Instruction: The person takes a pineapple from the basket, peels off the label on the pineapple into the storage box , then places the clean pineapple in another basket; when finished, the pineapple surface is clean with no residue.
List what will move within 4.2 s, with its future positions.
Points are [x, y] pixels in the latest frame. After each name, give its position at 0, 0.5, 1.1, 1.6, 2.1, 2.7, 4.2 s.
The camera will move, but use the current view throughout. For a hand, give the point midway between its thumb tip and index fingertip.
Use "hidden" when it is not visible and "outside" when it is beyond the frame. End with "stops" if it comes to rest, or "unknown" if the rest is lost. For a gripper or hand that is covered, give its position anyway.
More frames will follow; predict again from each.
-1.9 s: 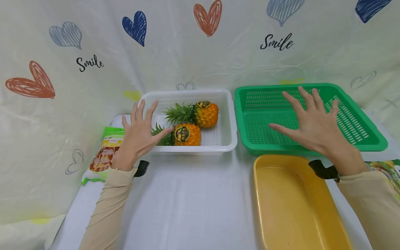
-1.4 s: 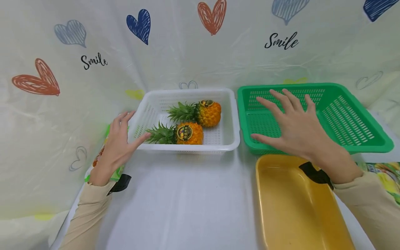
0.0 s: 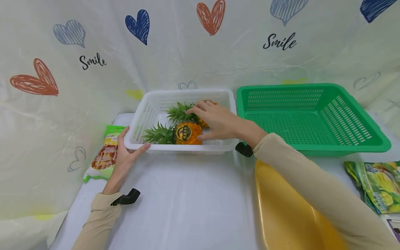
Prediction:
small pineapple: [181, 134] [181, 134] [181, 134] [179, 135] [179, 135] [178, 135] [190, 130]
round black and gold label: [184, 133] [184, 133] [184, 133] [184, 134] [184, 134] [183, 134] [204, 129]
right hand: [197, 127] [198, 128] [191, 130] [190, 135] [187, 136] [188, 136] [204, 133]

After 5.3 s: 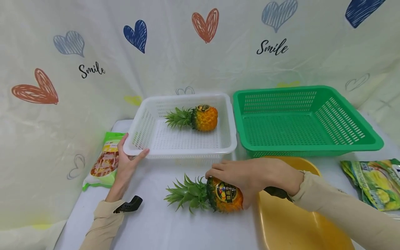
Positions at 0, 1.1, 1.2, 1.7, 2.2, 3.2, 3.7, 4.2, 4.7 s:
small pineapple: [214, 194] [213, 187] [213, 187] [213, 186] [214, 185] [216, 182] stops
round black and gold label: [226, 192] [223, 184] [224, 184] [224, 183] [224, 184] [223, 179] [221, 175] stops
left hand: [141, 141] [141, 141] [141, 141] [139, 141] [202, 184] [208, 182] stops
right hand: [228, 192] [227, 185] [228, 185] [230, 185] [230, 185] [231, 180] [231, 172] [221, 175] [221, 178]

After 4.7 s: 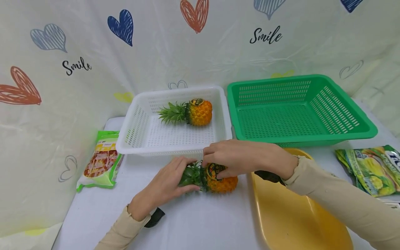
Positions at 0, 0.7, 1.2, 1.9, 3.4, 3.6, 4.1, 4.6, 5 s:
round black and gold label: [215, 171] [216, 171] [216, 176] [251, 167] [267, 188] [267, 188] [268, 192] stops
right hand: [218, 174] [218, 176] [219, 178] [258, 171] [275, 185] [273, 190] [269, 189] [273, 190] [272, 184]

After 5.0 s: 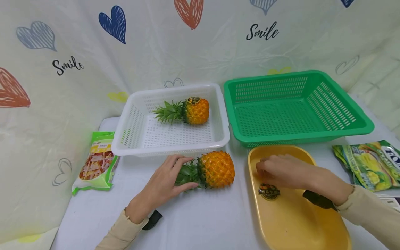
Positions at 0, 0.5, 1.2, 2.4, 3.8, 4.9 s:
small pineapple: [209, 171] [209, 172] [208, 176] [207, 178] [287, 139] [317, 103]
left hand: [200, 174] [200, 174] [200, 177] [200, 178] [207, 164] [251, 129]
right hand: [270, 182] [247, 170] [220, 176] [216, 178] [305, 143] [333, 105]

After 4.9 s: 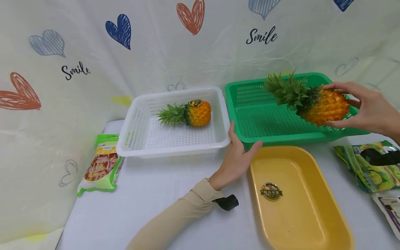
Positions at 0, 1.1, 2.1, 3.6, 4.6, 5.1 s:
small pineapple: [316, 103] [303, 120] [303, 122] [307, 121] stops
right hand: [332, 105] [318, 120] [309, 123] [221, 100] [201, 103] [202, 104]

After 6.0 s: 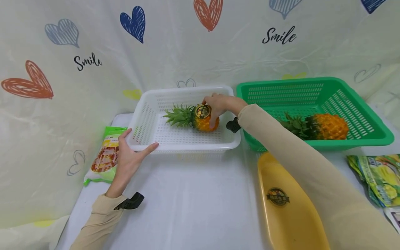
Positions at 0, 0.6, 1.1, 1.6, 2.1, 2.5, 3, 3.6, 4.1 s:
small pineapple: [198, 117] [198, 118] [198, 118] [198, 110] [201, 115] [217, 153] [221, 186] [222, 184] [221, 182]
right hand: [211, 115] [207, 116] [208, 115] [207, 108] [217, 115] [233, 153] [234, 188] [235, 186] [233, 182]

